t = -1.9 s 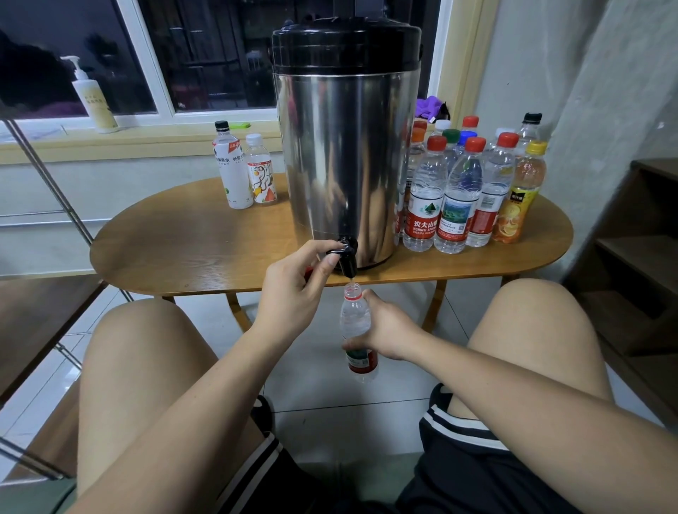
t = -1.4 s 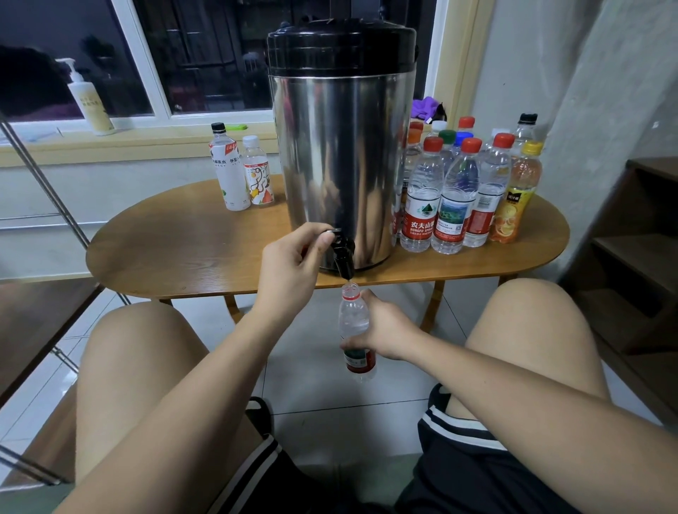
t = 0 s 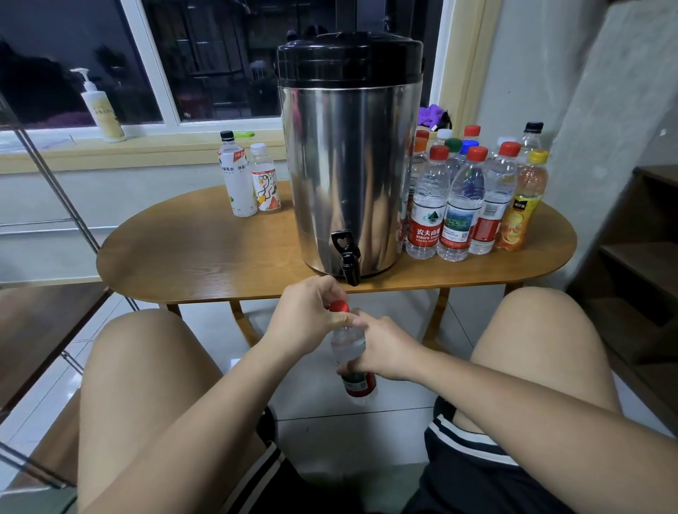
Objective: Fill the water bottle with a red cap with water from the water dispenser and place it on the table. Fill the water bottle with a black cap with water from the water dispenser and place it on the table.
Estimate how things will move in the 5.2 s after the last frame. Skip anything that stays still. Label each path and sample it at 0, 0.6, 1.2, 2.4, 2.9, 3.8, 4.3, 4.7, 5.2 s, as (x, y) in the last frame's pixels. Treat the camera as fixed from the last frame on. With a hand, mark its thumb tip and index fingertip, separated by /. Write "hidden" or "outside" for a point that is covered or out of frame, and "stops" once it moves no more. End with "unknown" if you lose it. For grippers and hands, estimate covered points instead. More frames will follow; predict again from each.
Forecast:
clear water bottle with red label: (352, 355) (354, 354) (360, 352) (425, 245) (433, 220) (445, 205) stops
red bottle cap: (338, 307) (337, 308) (342, 310) (436, 183) (445, 162) (457, 153) stops
left hand: (364, 321)/(343, 303) (357, 318)/(340, 308) (355, 323)/(353, 309) (346, 293)/(349, 292) (346, 294)/(346, 298) (335, 286)/(332, 291) (269, 229)/(266, 230) (248, 204)/(214, 196) (252, 195)/(221, 185)
right hand: (333, 374)/(343, 330) (338, 377)/(342, 329) (342, 375)/(347, 321) (407, 252)/(419, 219) (413, 246)/(452, 235) (411, 247)/(444, 255) (357, 299)/(372, 303) (349, 306)/(361, 309) (346, 299)/(358, 302)

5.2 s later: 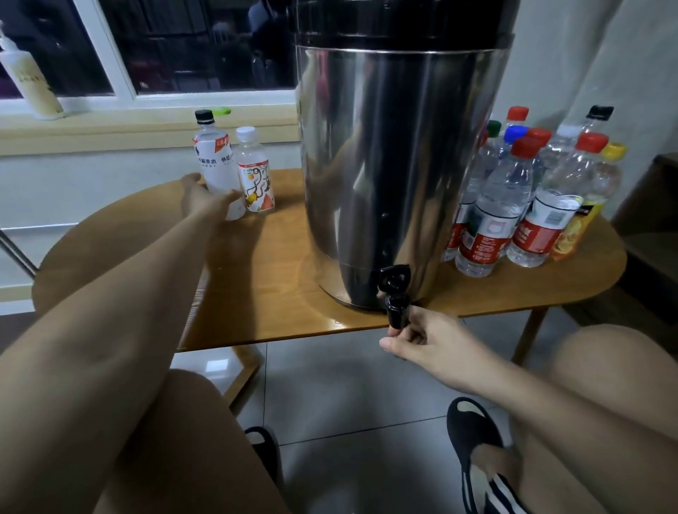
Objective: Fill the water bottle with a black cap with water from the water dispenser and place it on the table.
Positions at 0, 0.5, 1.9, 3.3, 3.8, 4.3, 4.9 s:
clear bottle with white, black and red label: (218, 167) (218, 178) (483, 473) (466, 457) (448, 428) stops
black bottle cap: (204, 115) (204, 116) (502, 471) hidden (497, 402) hidden hidden
black dispenser tap lever: (394, 279) (394, 279) (394, 279) (394, 279) (394, 279) (390, 280) (399, 292)
left hand: (239, 192)/(198, 180) (234, 202)/(203, 199) (400, 399)/(376, 333) (365, 343)/(361, 341) (397, 269)/(393, 256) (401, 300)/(385, 280) (396, 296)/(376, 297)
right hand: (382, 339)/(396, 340) (380, 345)/(391, 342) (403, 438)/(393, 370) (404, 439)/(407, 380) (395, 415)/(404, 358) (391, 407)/(402, 348) (391, 410)/(402, 350)

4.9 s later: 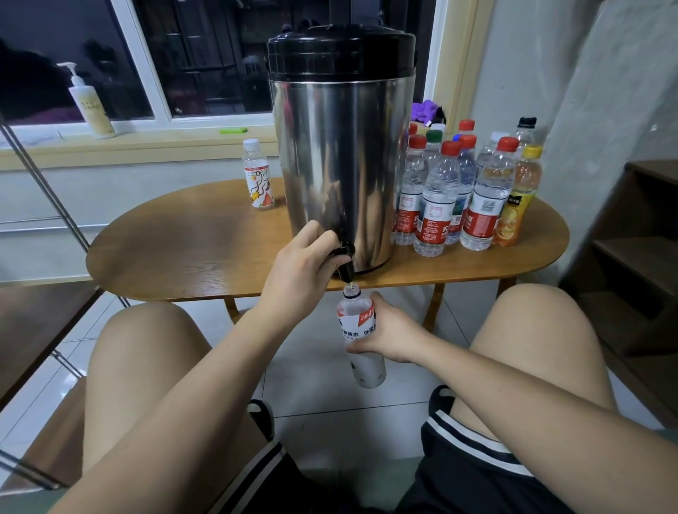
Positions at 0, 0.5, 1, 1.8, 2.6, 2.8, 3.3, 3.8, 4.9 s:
black dispenser tap lever: (341, 249) (339, 254) (340, 253) (340, 253) (342, 260) (342, 265) (341, 256) stops
left hand: (340, 253)/(325, 253) (339, 260)/(329, 256) (338, 259)/(330, 255) (337, 259)/(328, 257) (328, 267)/(328, 267) (342, 273)/(335, 265) (342, 260)/(341, 243) stops

